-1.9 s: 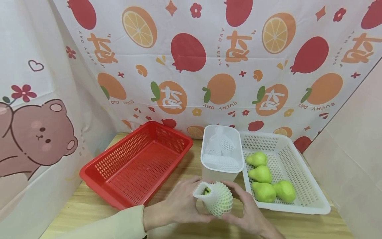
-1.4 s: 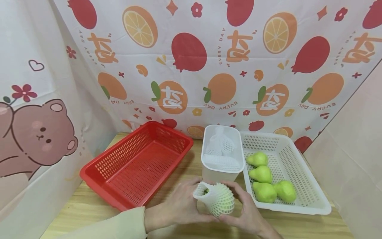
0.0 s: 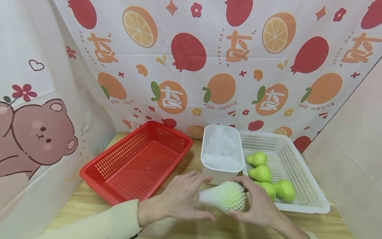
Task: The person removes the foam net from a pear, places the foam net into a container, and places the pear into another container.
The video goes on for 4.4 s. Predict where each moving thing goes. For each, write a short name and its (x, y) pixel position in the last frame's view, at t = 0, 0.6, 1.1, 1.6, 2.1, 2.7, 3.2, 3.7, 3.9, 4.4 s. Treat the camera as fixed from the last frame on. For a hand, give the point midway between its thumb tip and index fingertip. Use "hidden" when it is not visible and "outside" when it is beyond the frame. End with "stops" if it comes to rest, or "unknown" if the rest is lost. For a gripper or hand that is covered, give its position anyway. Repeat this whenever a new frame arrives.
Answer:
green pear: (228, 197) (225, 197) (221, 197) (217, 198) (216, 199) (214, 196) stops
white foam net: (224, 197) (223, 197) (220, 197) (217, 198) stops
left hand: (203, 201) (210, 202) (212, 203) (212, 203) (210, 203) (206, 200) stops
right hand: (218, 199) (215, 197) (210, 199) (207, 199) (205, 200) (210, 193) (220, 188) (221, 191) (218, 195) (213, 196)

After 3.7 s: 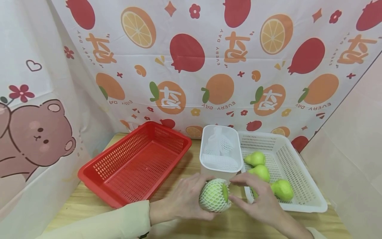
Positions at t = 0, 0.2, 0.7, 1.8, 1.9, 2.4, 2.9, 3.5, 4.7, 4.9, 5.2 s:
green pear: (214, 196) (214, 196) (216, 195) (221, 194) (223, 194) (229, 192) (238, 189) (250, 191) (252, 195) stops
white foam net: (213, 196) (213, 195) (214, 195) (216, 194) (216, 194) (216, 192) (213, 187) (212, 178) (225, 146) (227, 145) (228, 143)
left hand: (207, 199) (207, 199) (207, 198) (207, 196) (207, 196) (204, 194) (200, 189) (198, 180) (214, 150) (216, 147) (217, 144)
right hand: (220, 191) (217, 195) (212, 196) (215, 195) (217, 194) (220, 192) (231, 190) (241, 191) (244, 197) stops

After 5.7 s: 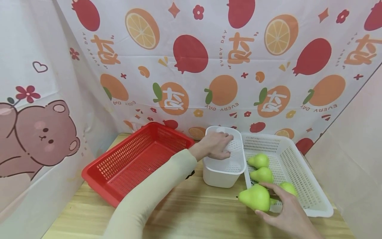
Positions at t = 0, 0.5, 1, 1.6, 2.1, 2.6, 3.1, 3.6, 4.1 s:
green pear: (255, 198) (255, 198) (257, 196) (265, 188) (270, 185) (273, 184) (278, 178) (286, 173) (289, 171)
left hand: (222, 146) (220, 145) (219, 145) (220, 153) (214, 164) (207, 177) (201, 189) (196, 195) (193, 199)
right hand: (247, 200) (247, 200) (249, 198) (258, 190) (261, 185) (264, 186) (270, 180) (278, 175) (280, 174)

